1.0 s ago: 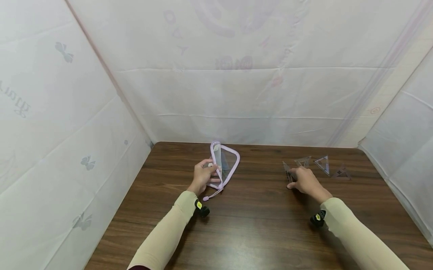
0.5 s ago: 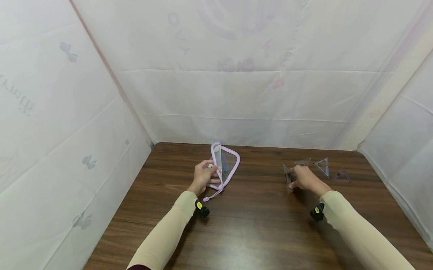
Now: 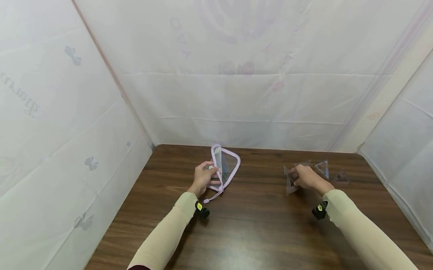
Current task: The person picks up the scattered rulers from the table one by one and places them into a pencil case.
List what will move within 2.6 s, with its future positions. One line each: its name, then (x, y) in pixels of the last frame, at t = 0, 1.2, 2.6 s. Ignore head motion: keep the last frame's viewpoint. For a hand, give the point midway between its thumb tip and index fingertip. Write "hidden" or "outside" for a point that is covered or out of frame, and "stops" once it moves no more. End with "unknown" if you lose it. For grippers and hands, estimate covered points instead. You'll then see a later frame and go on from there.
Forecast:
large clear triangle ruler: (290, 181) (293, 170) (290, 165)
right hand: (288, 179) (291, 165) (288, 160)

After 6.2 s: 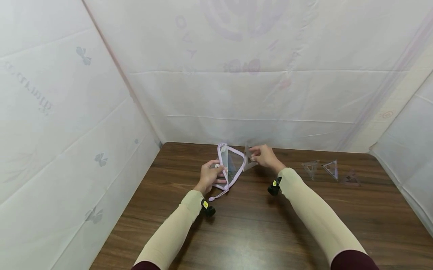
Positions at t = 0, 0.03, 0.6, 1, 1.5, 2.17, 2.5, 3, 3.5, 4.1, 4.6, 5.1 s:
large clear triangle ruler: (249, 159) (249, 159) (243, 160) (237, 162) (233, 164) stops
right hand: (246, 155) (245, 155) (240, 156) (234, 157) (230, 159) (227, 161) (226, 161) (226, 162) (225, 162) (226, 161) stops

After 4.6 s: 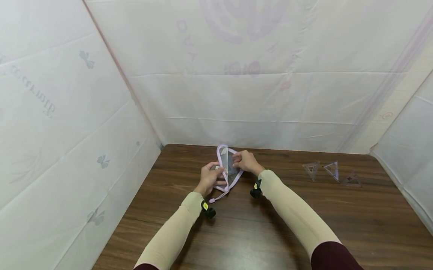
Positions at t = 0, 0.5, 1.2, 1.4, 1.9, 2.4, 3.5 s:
right hand: (227, 162) (228, 160) (230, 157) (231, 157) (233, 156) (236, 152) (257, 153)

